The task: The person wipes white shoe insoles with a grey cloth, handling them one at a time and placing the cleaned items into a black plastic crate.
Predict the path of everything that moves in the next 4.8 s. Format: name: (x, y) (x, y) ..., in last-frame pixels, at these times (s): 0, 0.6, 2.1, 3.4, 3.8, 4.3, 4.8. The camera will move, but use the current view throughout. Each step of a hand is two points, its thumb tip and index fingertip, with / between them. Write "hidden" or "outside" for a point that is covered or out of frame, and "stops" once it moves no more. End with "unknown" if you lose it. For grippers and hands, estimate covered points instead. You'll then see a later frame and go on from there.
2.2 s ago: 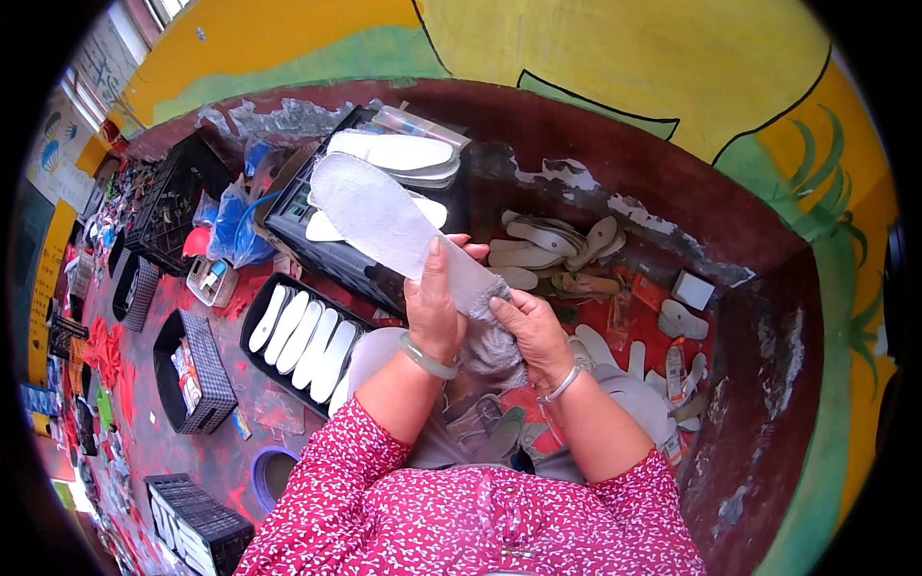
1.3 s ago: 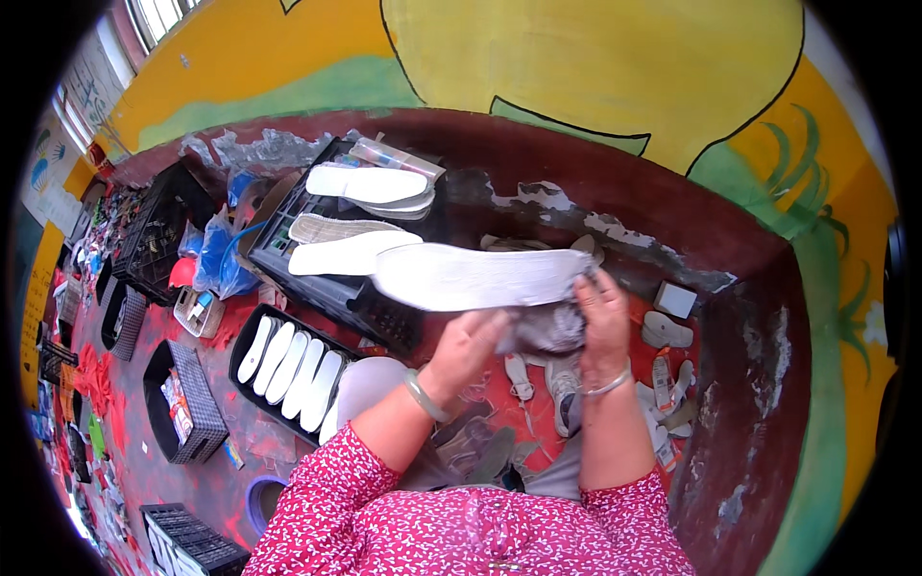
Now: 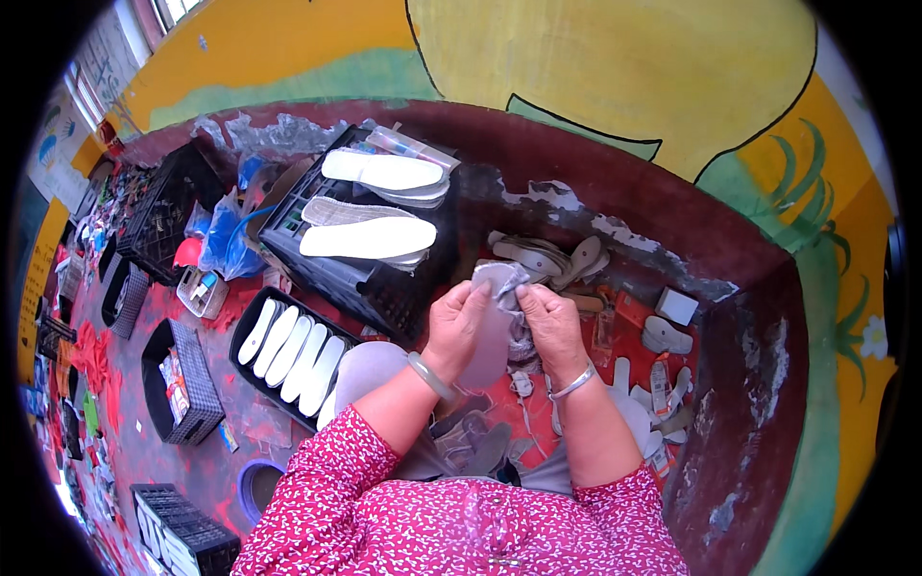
white insole: (490, 325) (439, 299) (478, 271) (493, 282) (481, 282) (504, 303) (511, 335)
grey cloth: (516, 317) (473, 340) (519, 321) (525, 342) (508, 336) (522, 336) (560, 302)
left hand: (483, 288)/(498, 286) (401, 248)/(417, 247) (479, 282)/(485, 266) (497, 296)/(496, 273) (473, 273)/(485, 266) (504, 304)/(514, 293) (516, 333)/(525, 329)
right hand: (517, 290)/(509, 298) (481, 349)/(479, 349) (542, 310)/(524, 274) (530, 309)/(518, 285) (512, 322)/(511, 290) (524, 310)/(529, 291) (572, 280)/(573, 264)

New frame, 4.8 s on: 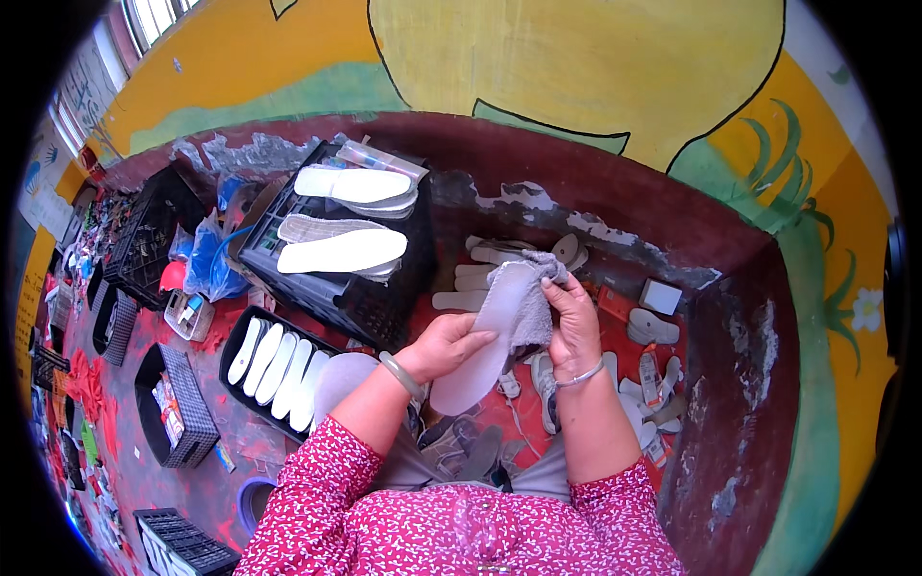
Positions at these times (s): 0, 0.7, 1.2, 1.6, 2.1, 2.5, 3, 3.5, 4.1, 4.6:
white insole: (487, 338) (475, 335) (471, 332) (468, 330) (430, 299) (388, 282) (388, 282) (475, 372) (415, 377) (446, 367)
grey cloth: (533, 302) (510, 312) (500, 311) (498, 321) (467, 352) (458, 369) (475, 368) (526, 325) (588, 304) (480, 350)
left hand: (492, 336)/(501, 331) (482, 313)/(488, 317) (473, 312)/(477, 309) (470, 309)/(478, 312) (415, 273)/(431, 276) (355, 261)/(375, 268) (345, 271)/(366, 263) (476, 369)/(473, 338) (412, 357)/(422, 354) (442, 348)/(448, 345)
right hand: (544, 280)/(544, 263) (519, 280)/(512, 268) (511, 282)/(501, 270) (509, 283)/(497, 274) (460, 325)/(449, 322) (454, 340)/(444, 337) (480, 337)/(473, 318) (542, 347)/(533, 334) (607, 276)/(594, 258) (483, 316)/(470, 303)

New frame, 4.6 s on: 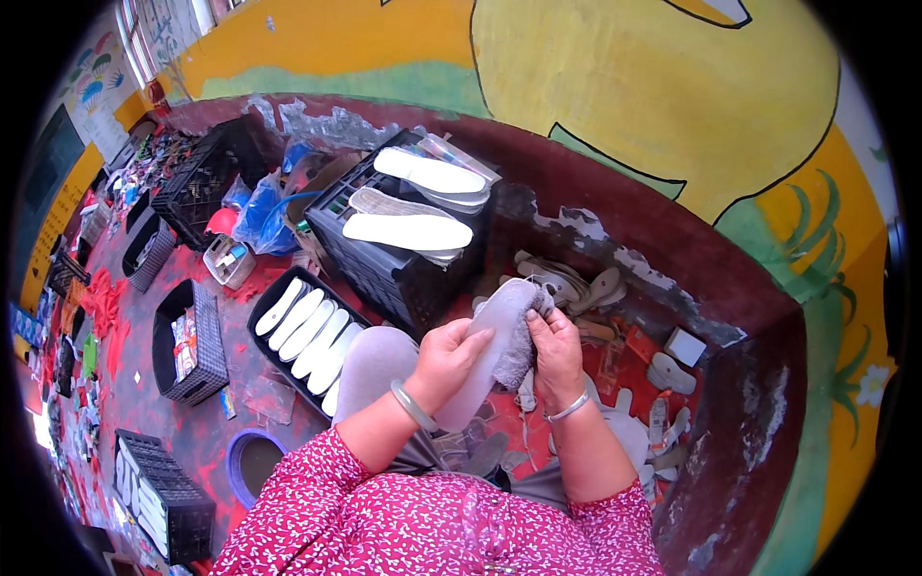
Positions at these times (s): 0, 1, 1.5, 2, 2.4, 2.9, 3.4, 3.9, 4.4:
white insole: (486, 353) (212, 366) (258, 366) (290, 345) (308, 340) stops
grey cloth: (520, 343) (513, 364) (537, 390) (524, 380) (523, 383) (517, 384) stops
left hand: (487, 334)/(492, 334) (207, 359)/(212, 351) (261, 372)/(260, 367) (289, 360)/(293, 356) (317, 360)/(324, 355) (321, 364)/(326, 360) (327, 360)/(330, 357) (301, 360)/(299, 360) (308, 371)/(303, 368)
right hand: (530, 312)/(520, 299) (535, 335)/(529, 327) (559, 360)/(553, 357) (537, 359)/(533, 358) (533, 362)/(528, 362) (525, 363)/(520, 362) stops

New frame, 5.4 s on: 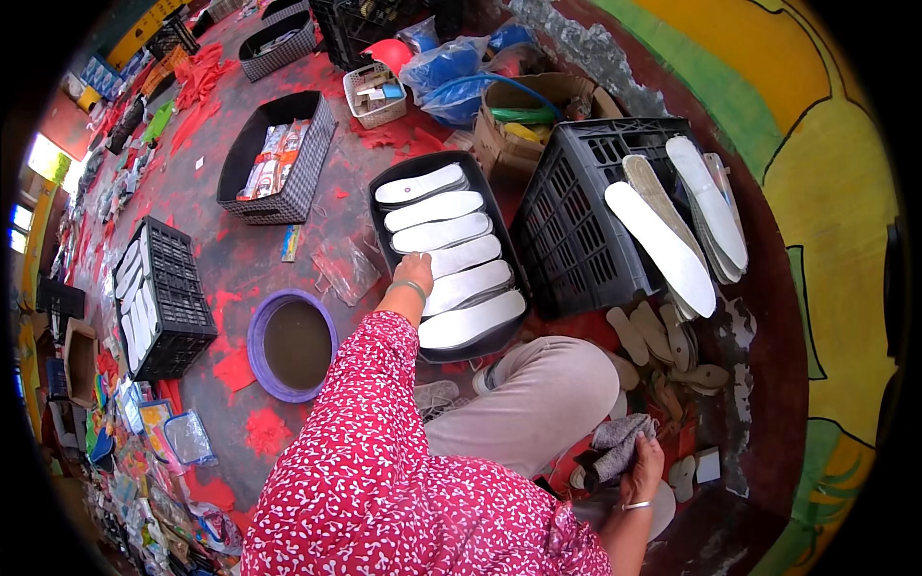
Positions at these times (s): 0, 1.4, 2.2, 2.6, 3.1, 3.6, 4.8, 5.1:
grey cloth: (621, 444) (620, 447) (620, 445) (628, 446) (630, 420) stops
white insole with brownish back: (661, 204) (661, 204) (661, 204) (661, 204) (661, 204) (672, 227) (665, 218) (697, 209)
white insole: (661, 246) (661, 246) (661, 246) (661, 246) (661, 248) (694, 225) (671, 248) (685, 249)
left hand: (428, 272)/(423, 261) (454, 306)/(451, 273) (472, 338)/(476, 322) (505, 303)/(503, 290) (641, 257)/(665, 248) (666, 229)/(688, 222) (650, 223)/(669, 223) (696, 211)/(720, 211)
right hand: (641, 431)/(637, 426) (643, 436)/(638, 434) (642, 437)/(638, 434) (664, 436)/(650, 432) (666, 388)/(645, 391) (669, 389)/(648, 393) (651, 388)/(632, 394) (661, 389)/(639, 394)

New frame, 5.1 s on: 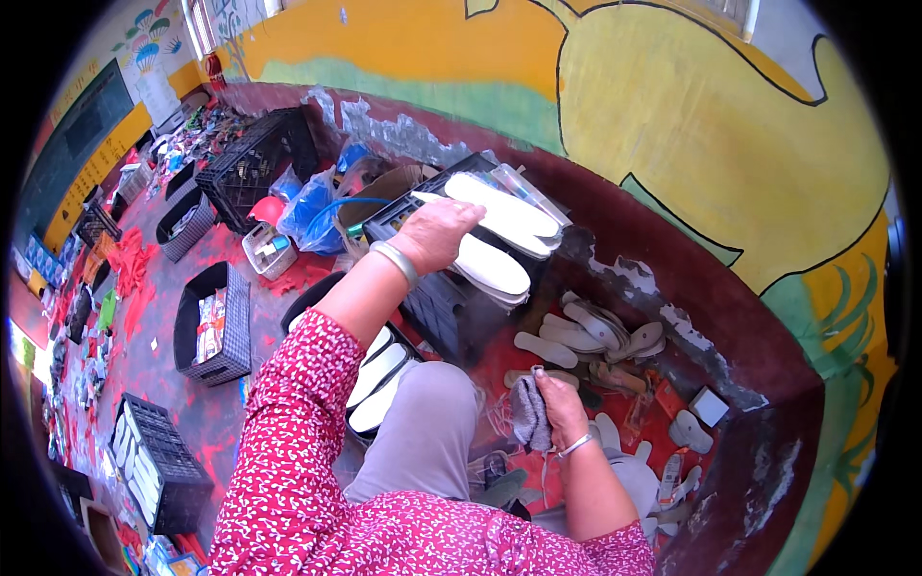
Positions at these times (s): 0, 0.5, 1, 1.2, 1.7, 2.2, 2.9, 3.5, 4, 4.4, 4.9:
grey cloth: (530, 410) (591, 382) (572, 409) (567, 403) (569, 403) (561, 412) (603, 388) (575, 382) (571, 382) (566, 379) (516, 420)
white insole with brownish back: (478, 219) (532, 320) (549, 369) (552, 365) (552, 372) (541, 378) (541, 381) (533, 400) (533, 402) (533, 396) (515, 348)
left hand: (458, 223)/(480, 209) (518, 307)/(533, 286) (547, 351)/(557, 343) (550, 358)/(557, 339) (553, 361)/(558, 356) (551, 351)/(560, 354) (553, 358)/(560, 358) (555, 383)/(562, 375) (554, 378)/(563, 372) (544, 367)/(553, 363) (513, 318)/(522, 318)
right hand: (541, 369)/(526, 384) (592, 375)/(598, 365) (586, 363)/(574, 362) (586, 358)/(574, 359) (587, 360)/(576, 373) (574, 366)/(562, 379) (639, 356)/(624, 353) (602, 359)/(593, 351) (598, 357)/(587, 351) (587, 360)/(573, 356) (520, 393)/(518, 394)

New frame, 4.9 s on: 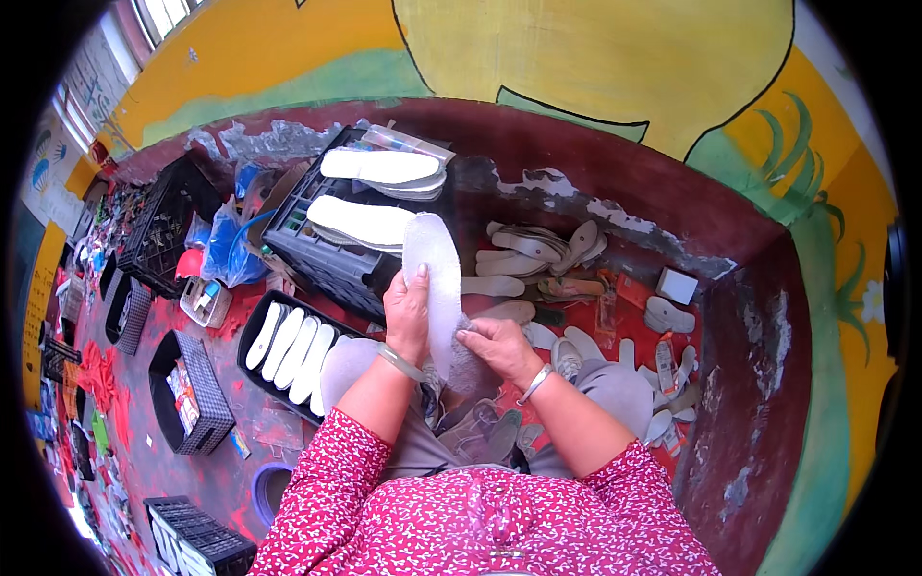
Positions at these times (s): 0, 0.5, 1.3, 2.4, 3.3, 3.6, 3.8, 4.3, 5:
grey cloth: (467, 366) (464, 368) (479, 349) (533, 294) (528, 310) (538, 302) (514, 324) (499, 337) (473, 377)
white insole with brownish back: (438, 295) (406, 280) (404, 271) (462, 307) (481, 346) (464, 331) (470, 334) (472, 325) (412, 288)
left hand: (419, 267)/(430, 264) (376, 253)/(382, 245) (375, 253)/(383, 242) (467, 283)/(471, 276) (502, 321)/(506, 316) (478, 301)/(485, 295) (484, 303)/(491, 297) (473, 289)/(478, 284) (379, 251)/(381, 241)
right hand: (458, 338)/(459, 340) (457, 345)/(457, 345) (480, 322)/(470, 306) (557, 269)/(538, 254) (530, 276)/(525, 272) (560, 261)/(542, 262) (523, 275)/(505, 271) (501, 286)/(492, 286) (457, 340)/(456, 335)

